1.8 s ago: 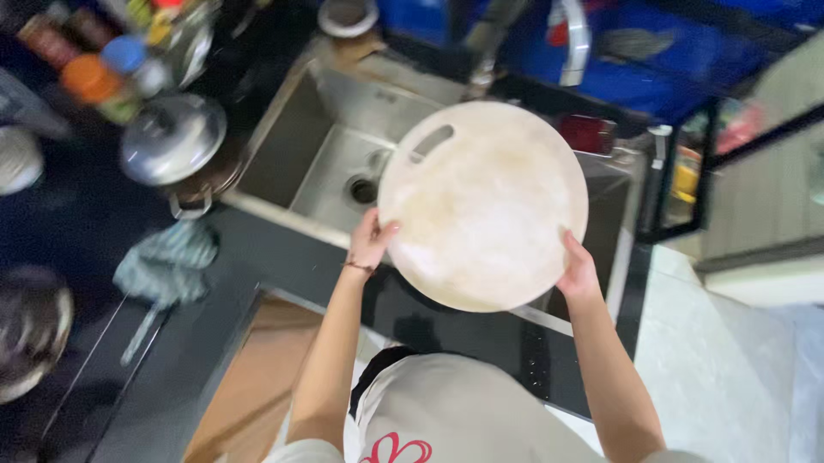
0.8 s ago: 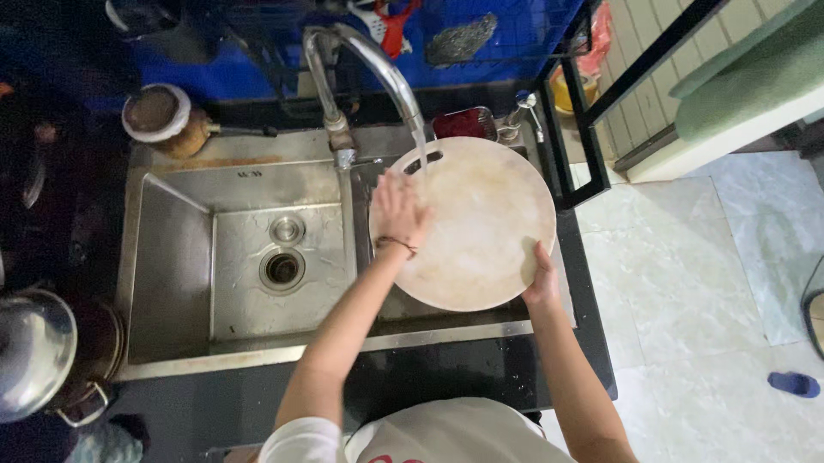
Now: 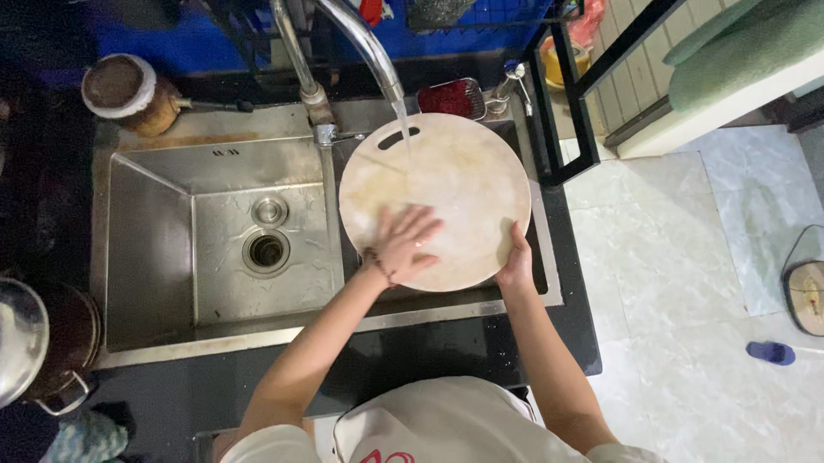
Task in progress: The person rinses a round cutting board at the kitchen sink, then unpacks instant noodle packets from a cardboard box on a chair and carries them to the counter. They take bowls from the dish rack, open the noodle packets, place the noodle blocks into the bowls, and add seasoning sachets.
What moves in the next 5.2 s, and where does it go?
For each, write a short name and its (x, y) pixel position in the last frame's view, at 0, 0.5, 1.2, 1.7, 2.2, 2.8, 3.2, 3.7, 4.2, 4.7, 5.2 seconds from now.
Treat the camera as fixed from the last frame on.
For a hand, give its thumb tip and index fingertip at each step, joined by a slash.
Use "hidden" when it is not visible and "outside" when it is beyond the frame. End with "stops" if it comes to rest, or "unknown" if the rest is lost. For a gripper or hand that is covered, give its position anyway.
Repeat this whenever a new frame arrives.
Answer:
round cream cutting board: (435, 202) (433, 199) (448, 203) (422, 208) (466, 202) (472, 198) (463, 213) (449, 210) (384, 194) (115, 179) outside
left hand: (438, 260)/(438, 220) (368, 222)/(363, 203) (375, 231)/(370, 210) (357, 242)/(348, 220) (375, 179)/(366, 166) (413, 168)/(396, 99) (427, 207)/(426, 198) (412, 233)/(396, 232) (343, 260)/(329, 255) (86, 266)/(67, 265) outside
right hand: (517, 214)/(496, 205) (520, 215)/(488, 205) (539, 213)/(515, 196) (513, 222)/(481, 210) (538, 208)/(522, 203) (527, 214)/(531, 223) (488, 215)/(503, 209) (495, 191)/(517, 148) (440, 154)/(441, 134) (297, 174)/(291, 176) (214, 185)/(213, 188)

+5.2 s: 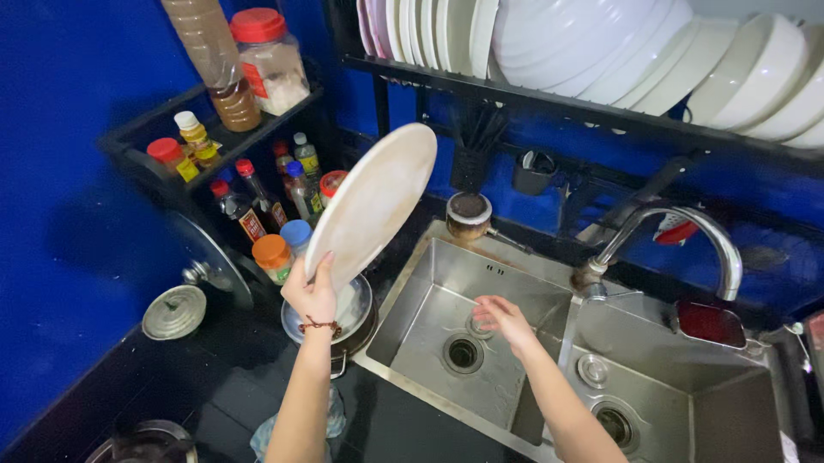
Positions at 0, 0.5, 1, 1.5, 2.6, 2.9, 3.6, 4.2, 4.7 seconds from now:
round cream cutting board: (372, 203) (356, 187) (378, 169) (407, 159) (376, 197) hidden hidden hidden hidden
left hand: (329, 258)/(321, 252) (320, 245)/(313, 243) (346, 211)/(338, 205) (382, 189)/(378, 185) (512, 413)/(518, 386) outside outside unknown
right hand: (484, 300)/(474, 300) (468, 299)/(459, 301) (461, 293)/(455, 295) (486, 305)/(480, 307) outside outside outside unknown

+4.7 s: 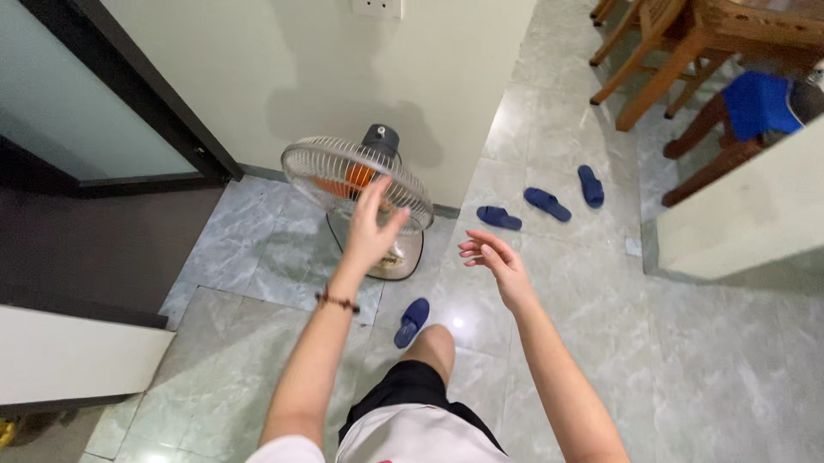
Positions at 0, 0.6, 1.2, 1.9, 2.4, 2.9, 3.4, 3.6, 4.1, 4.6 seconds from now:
left hand: (406, 210)/(389, 176) (372, 2)/(330, 4) outside outside outside outside outside outside outside outside
right hand: (484, 248)/(471, 234) (502, 80)/(493, 74) (597, 5)/(582, 1) outside outside outside outside outside outside outside

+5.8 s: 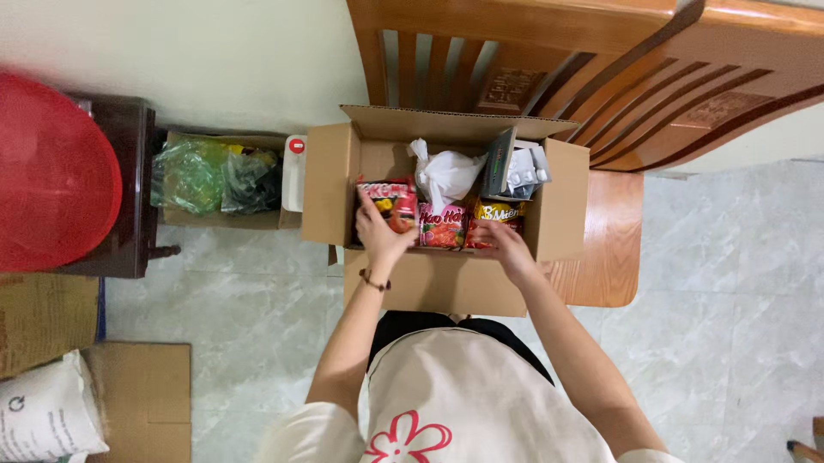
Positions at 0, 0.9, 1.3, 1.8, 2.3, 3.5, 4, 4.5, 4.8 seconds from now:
red Kokomi noodle packet: (388, 206) (537, 249) (544, 257) (527, 248) hidden (471, 350) (463, 314) (464, 252) (471, 268)
green Kokomi noodle packet: hidden (385, 217) (382, 210) (476, 247) (493, 285) (502, 346) (489, 282) (497, 238) (502, 263)
large open Milo cardboard box: (444, 206) (444, 206) (444, 206) (444, 206) (444, 206) (421, 198) (436, 207) (441, 225) (441, 225)
left hand: (418, 222)/(354, 178) (404, 221)/(350, 197) (401, 214)/(370, 200) (464, 255)/(462, 226) (485, 297)/(478, 248) (395, 267)/(401, 255) (404, 223)/(397, 193) (407, 243)/(415, 237) (397, 229)/(424, 224)
right hand: (483, 211)/(465, 209) (553, 240)/(551, 226) (568, 246)/(553, 233) (516, 221)/(503, 212) (503, 287)/(531, 267) (512, 345)/(497, 337) (499, 282)/(498, 267) (513, 240)/(499, 233) (514, 263)/(501, 251)

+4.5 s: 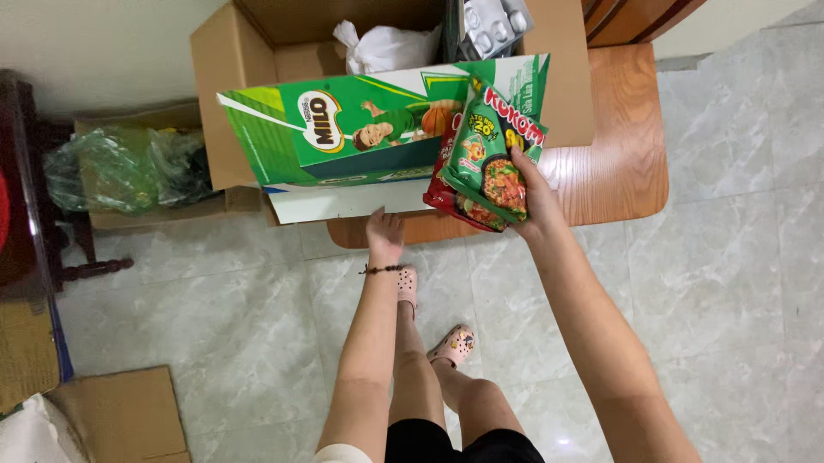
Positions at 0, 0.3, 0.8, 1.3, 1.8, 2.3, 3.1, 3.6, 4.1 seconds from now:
red Kokomi noodle packet: (451, 180) (466, 203) (463, 190) (470, 184) (474, 187) (491, 241) (476, 247) (498, 248) (500, 249)
green Kokomi noodle packet: (493, 152) (506, 187) (498, 186) (509, 177) (514, 180) (525, 208) (509, 214) (532, 223) (535, 218)
blue and white milk carton: hidden hidden hidden hidden (376, 193) (422, 248) (437, 200) (456, 211) (458, 207)
left hand: (376, 190)/(386, 182) (356, 169)/(395, 162) (372, 201)/(386, 177) (381, 147)/(362, 129) (404, 175)/(383, 159) (405, 212)/(398, 214) (384, 222)/(391, 215) (376, 192)/(376, 167) (389, 175)/(379, 161)
right hand: (516, 147)/(494, 145) (522, 182)/(502, 173) (507, 176)/(479, 159) (519, 176)/(489, 157) (520, 174)/(490, 153) (518, 182)/(487, 164) (485, 190)/(463, 183) (514, 193)/(491, 181) (526, 196)/(504, 178)

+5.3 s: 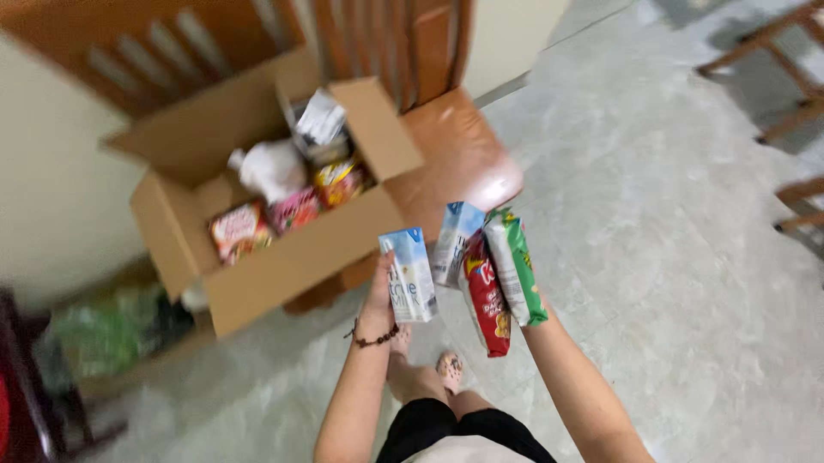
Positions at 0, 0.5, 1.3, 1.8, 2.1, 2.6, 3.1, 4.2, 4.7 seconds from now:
red Kokomi noodle packet: (485, 296) (601, 324) outside outside outside outside outside outside outside
green Kokomi noodle packet: (516, 268) (661, 328) outside outside outside outside outside outside outside
blue and white milk carton: (456, 242) (613, 260) outside outside outside outside outside outside hidden
blue and white milk carton: (409, 274) (557, 239) outside outside outside outside outside outside outside
left hand: (387, 249)/(413, 248) (562, 202)/(582, 219) outside outside outside outside outside outside outside
right hand: (504, 241)/(483, 229) (675, 302)/(657, 269) outside outside outside outside outside outside outside

